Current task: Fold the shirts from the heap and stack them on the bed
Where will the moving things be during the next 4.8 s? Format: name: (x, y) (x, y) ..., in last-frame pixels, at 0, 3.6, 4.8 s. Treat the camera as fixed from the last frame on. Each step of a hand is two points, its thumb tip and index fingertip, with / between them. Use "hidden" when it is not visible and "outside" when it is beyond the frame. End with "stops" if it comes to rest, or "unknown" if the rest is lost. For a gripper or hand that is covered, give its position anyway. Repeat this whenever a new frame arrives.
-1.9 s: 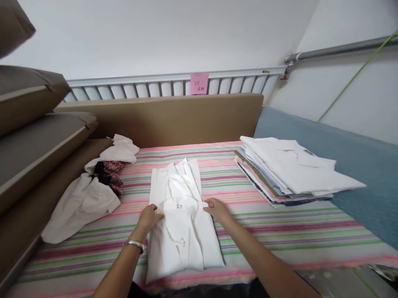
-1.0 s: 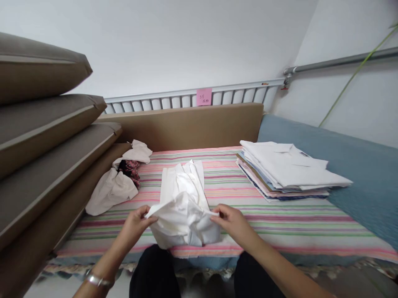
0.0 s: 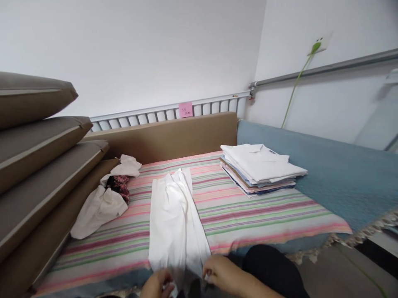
cream-white shirt with neck label: (176, 228) (174, 218) (177, 225)
left hand: (169, 287)/(171, 285) (163, 201)/(168, 203) (160, 206)/(165, 203)
right hand: (211, 281)/(203, 278) (174, 188)/(171, 188) (181, 211)/(174, 213)

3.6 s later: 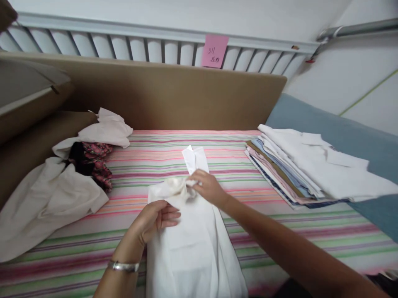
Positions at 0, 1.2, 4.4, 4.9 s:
cream-white shirt with neck label: (190, 236) (197, 254) (200, 270) (189, 254)
left hand: (170, 202)/(177, 204) (165, 211)/(173, 205) outside/(137, 287) outside
right hand: (191, 183)/(185, 183) (211, 237)/(198, 241) (255, 258)/(243, 252) outside

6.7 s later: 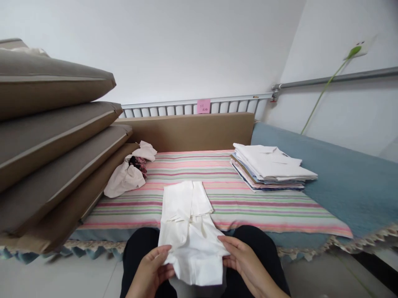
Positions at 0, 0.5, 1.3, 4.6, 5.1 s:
cream-white shirt with neck label: (190, 232) (189, 229) (188, 237) (187, 238) (188, 199)
left hand: (170, 247)/(170, 247) (164, 249)/(166, 251) (163, 218)/(161, 219) unknown
right hand: (223, 239)/(218, 238) (221, 238)/(217, 239) (220, 260)/(218, 264) (221, 258)/(220, 260) (211, 196)/(209, 195)

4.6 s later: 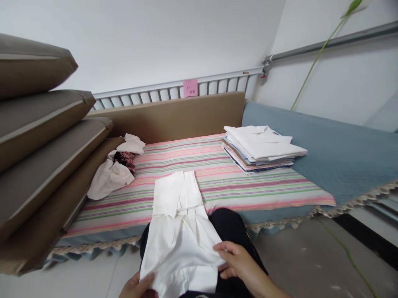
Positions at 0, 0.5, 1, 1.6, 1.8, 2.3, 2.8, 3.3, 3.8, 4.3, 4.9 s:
cream-white shirt with neck label: (180, 232) (178, 192) (181, 196) (179, 194) stops
right hand: (216, 248)/(214, 249) (202, 186)/(200, 186) (200, 178)/(200, 177) (194, 178)/(195, 179) (195, 180)/(196, 180) (196, 179)/(194, 178) (195, 179)/(195, 182) (197, 182)/(197, 185) (197, 182)/(196, 184) (197, 179)/(197, 179) unknown

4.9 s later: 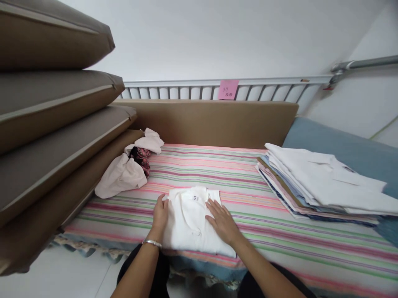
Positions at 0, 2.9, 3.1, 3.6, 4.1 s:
cream-white shirt with neck label: (194, 221) (291, 169) (338, 146) (329, 173) (326, 174)
left hand: (166, 199)/(164, 194) (259, 140)/(253, 138) (300, 118)/(290, 116) (300, 152)/(297, 154) (301, 151)/(298, 152)

